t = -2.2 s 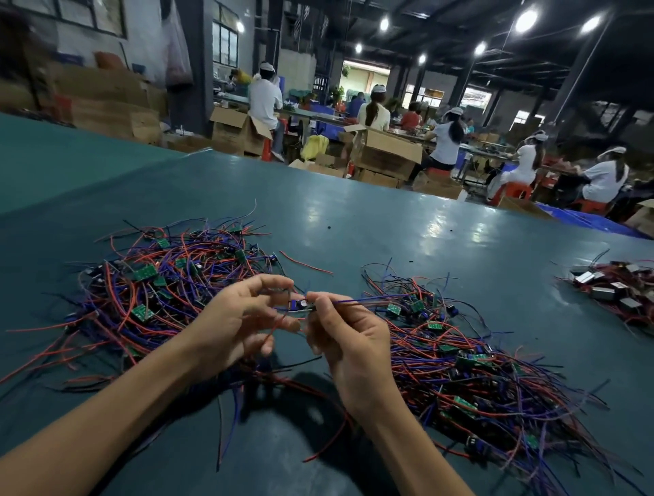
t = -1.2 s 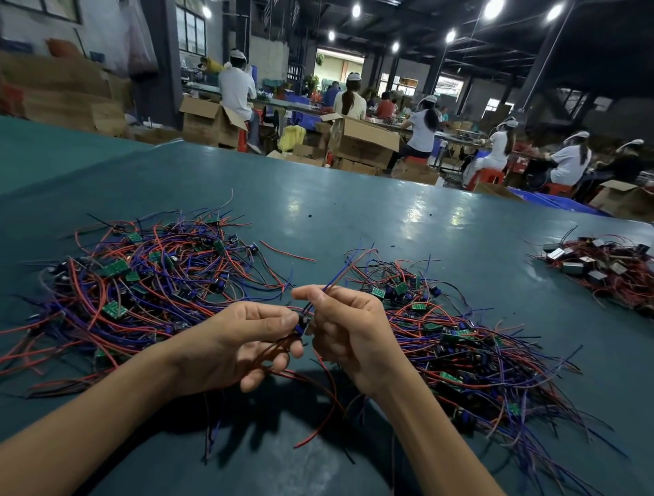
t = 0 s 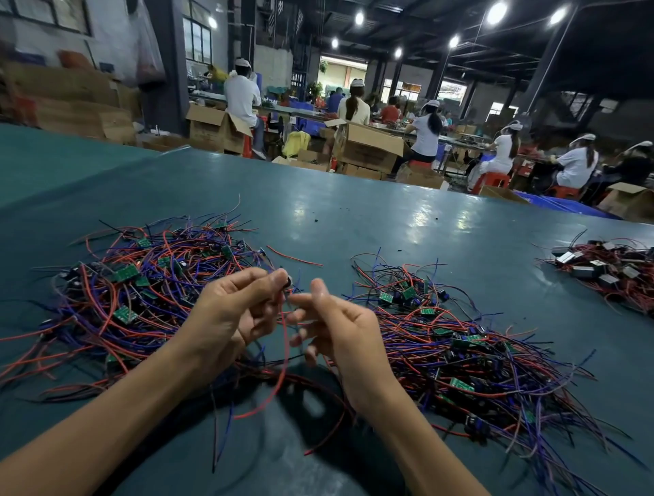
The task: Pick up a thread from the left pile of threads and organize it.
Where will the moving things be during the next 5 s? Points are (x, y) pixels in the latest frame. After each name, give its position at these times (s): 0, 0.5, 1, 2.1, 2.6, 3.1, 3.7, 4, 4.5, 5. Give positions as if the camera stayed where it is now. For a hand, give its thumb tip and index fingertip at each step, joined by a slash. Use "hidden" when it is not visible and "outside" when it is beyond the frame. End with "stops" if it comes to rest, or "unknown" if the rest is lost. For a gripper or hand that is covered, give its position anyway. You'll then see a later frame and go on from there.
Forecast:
small circuit board with colored wires: (286, 284) (291, 303) (250, 273) (239, 264) (391, 307) hidden hidden hidden hidden hidden
left hand: (286, 279)/(282, 288) (292, 290)/(278, 313) (253, 265)/(247, 277) (233, 250)/(221, 266) (286, 311)/(282, 313) (343, 305)/(337, 294) (226, 282)/(220, 277) (242, 287)/(223, 277) (233, 279)/(223, 272) (251, 273)/(249, 237)
right hand: (313, 283)/(288, 303) (281, 314)/(269, 325) (275, 334)/(267, 357) (328, 291)/(320, 321) (487, 285)/(490, 309) (537, 286)/(564, 286) (267, 333)/(271, 322) (269, 332)/(272, 322) (270, 332)/(273, 324) (276, 324)/(274, 312)

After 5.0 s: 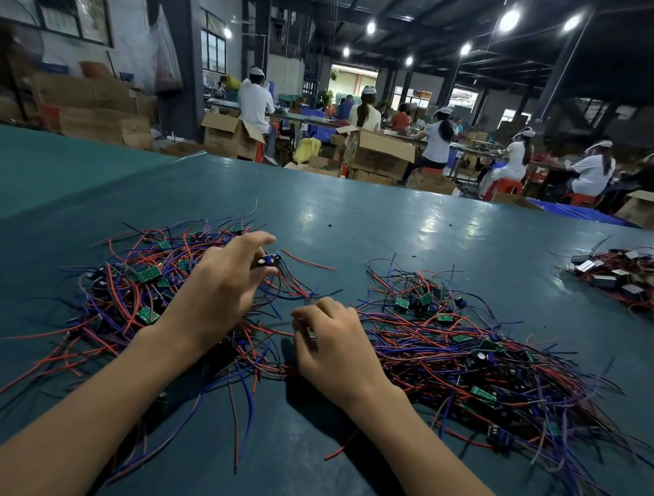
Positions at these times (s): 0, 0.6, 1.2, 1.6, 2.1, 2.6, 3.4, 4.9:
small circuit board with colored wires: (269, 261) (292, 258) (314, 313) (307, 299) (317, 285) (276, 265) (273, 259) (279, 273)
left hand: (272, 274)/(271, 238) (306, 267)/(299, 252) (312, 321)/(312, 316) (311, 300)/(326, 305) (317, 281)/(324, 278) (279, 257)/(286, 268) (264, 264)/(290, 248) (269, 252)/(278, 253)
right hand: (295, 325)/(293, 314) (325, 280)/(314, 262) (373, 260)/(357, 264) (393, 253)/(376, 252) (326, 281)/(303, 285) (311, 294)/(299, 323) (301, 313)/(285, 321) (308, 301)/(293, 316)

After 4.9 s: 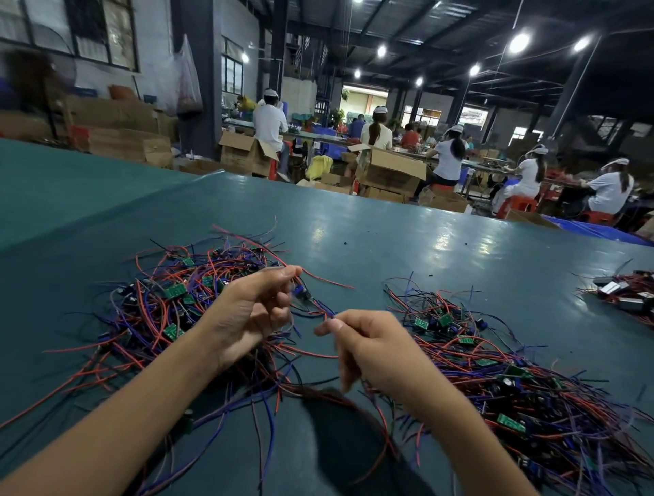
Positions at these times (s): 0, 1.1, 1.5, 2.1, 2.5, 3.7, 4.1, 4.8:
small circuit board with colored wires: hidden hidden hidden (275, 293) (315, 292) (362, 278) (451, 267) hidden
left hand: (292, 272)/(301, 272) (275, 300)/(269, 283) (278, 308)/(279, 292) (280, 304)/(273, 287) (315, 305)/(313, 284) (299, 299)/(301, 280) (260, 299)/(246, 301) (272, 299)/(261, 305)
right hand: (330, 320)/(315, 335) (382, 320)/(355, 292) (322, 356)/(313, 337) (319, 356)/(315, 338) (327, 322)/(317, 309) (369, 282)/(362, 282) (452, 269)/(447, 270) (351, 297)/(353, 284)

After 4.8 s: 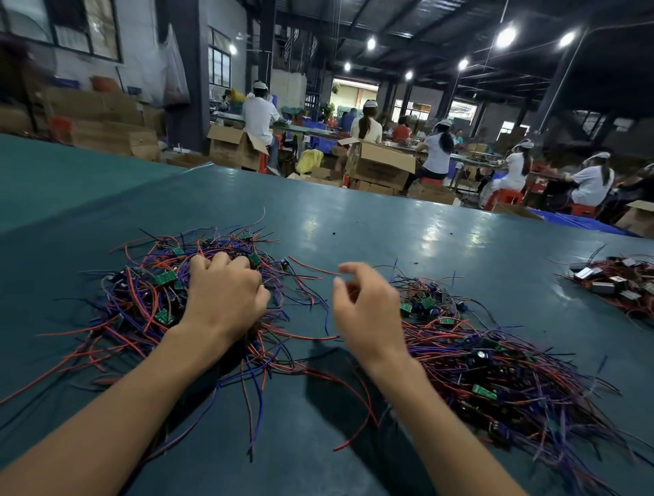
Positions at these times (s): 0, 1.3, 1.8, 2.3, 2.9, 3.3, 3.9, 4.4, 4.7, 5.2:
small circuit board with colored wires: hidden (304, 274) (322, 279) (344, 274) (427, 284) hidden hidden hidden hidden hidden
small circuit board with colored wires: hidden (282, 327) (282, 327) (282, 327) (286, 331) (293, 331) (291, 263) (323, 278) (426, 221) hidden
left hand: (261, 284)/(251, 291) (296, 284)/(298, 258) (306, 280)/(312, 268) (275, 276)/(277, 272) (285, 329)/(299, 313) (306, 333)/(303, 323) (292, 271)/(285, 265) (312, 282)/(323, 263) (263, 296)/(258, 285) (265, 305)/(267, 285)
right hand: (336, 281)/(338, 268) (361, 280)/(350, 275) (353, 280)/(343, 272) (375, 265)/(364, 273) (443, 288)/(442, 288) (367, 264)/(386, 234) (329, 303)/(328, 291) (324, 298)/(311, 295) (432, 231)/(418, 241) (406, 287)/(413, 271)

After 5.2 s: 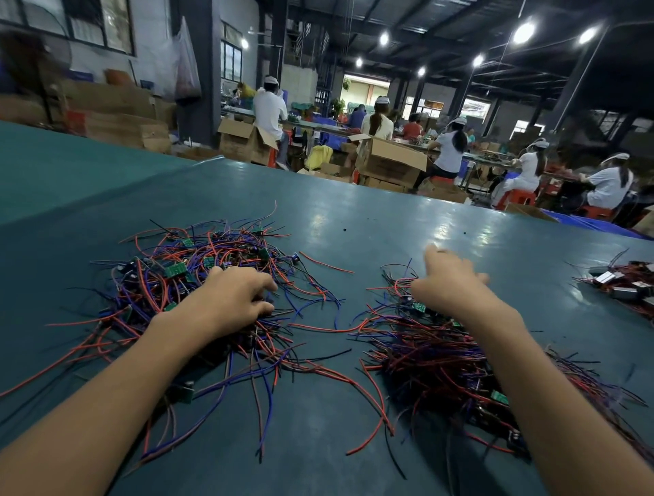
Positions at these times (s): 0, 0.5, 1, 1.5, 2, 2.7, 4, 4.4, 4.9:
small circuit board with colored wires: hidden (321, 292) (318, 296) (346, 283) (429, 261) (443, 302) stops
tangled pile of red and blue wired boards: (200, 289) (200, 289) (200, 289) (200, 289) (200, 289) (200, 291) (212, 297) stops
left hand: (277, 301)/(279, 281) (330, 304)/(340, 250) (322, 309)/(333, 242) (311, 288)/(324, 251) (275, 285)/(264, 262) (275, 274)/(267, 267) (264, 271)/(259, 267) (281, 300)/(285, 267) (279, 267)/(292, 224)
right hand: (423, 287)/(431, 270) (335, 288)/(320, 298) (327, 301)/(320, 298) (346, 293)/(346, 279) (431, 262)/(423, 265) (336, 299)/(327, 283) (298, 357)/(274, 340) (312, 355)/(286, 342) (321, 340)/(297, 316)

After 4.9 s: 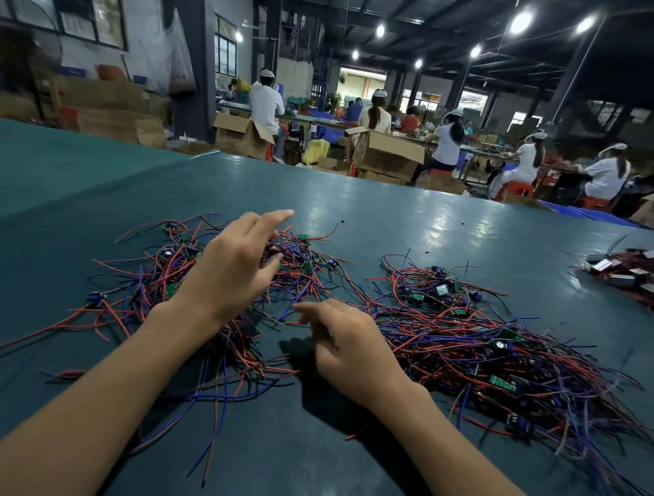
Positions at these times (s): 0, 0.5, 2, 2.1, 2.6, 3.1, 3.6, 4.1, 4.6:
small circuit board with colored wires: (274, 248) (330, 263) (333, 351) (329, 364) (332, 307) (323, 269) (322, 266) (282, 242) (297, 239)
left hand: (278, 257)/(290, 213) (337, 272)/(336, 224) (326, 368)/(340, 348) (322, 377)/(338, 358) (329, 328)/(336, 309) (327, 285)/(322, 271) (330, 284)/(320, 267) (289, 248)/(283, 241) (294, 246)/(322, 242)
right hand: (321, 329)/(296, 305) (340, 279)/(339, 255) (372, 266)/(360, 272) (377, 264)/(364, 270) (386, 255)/(373, 254) (319, 292)/(300, 296) (314, 297)/(299, 311) (294, 320)/(289, 345) (327, 289)/(310, 315)

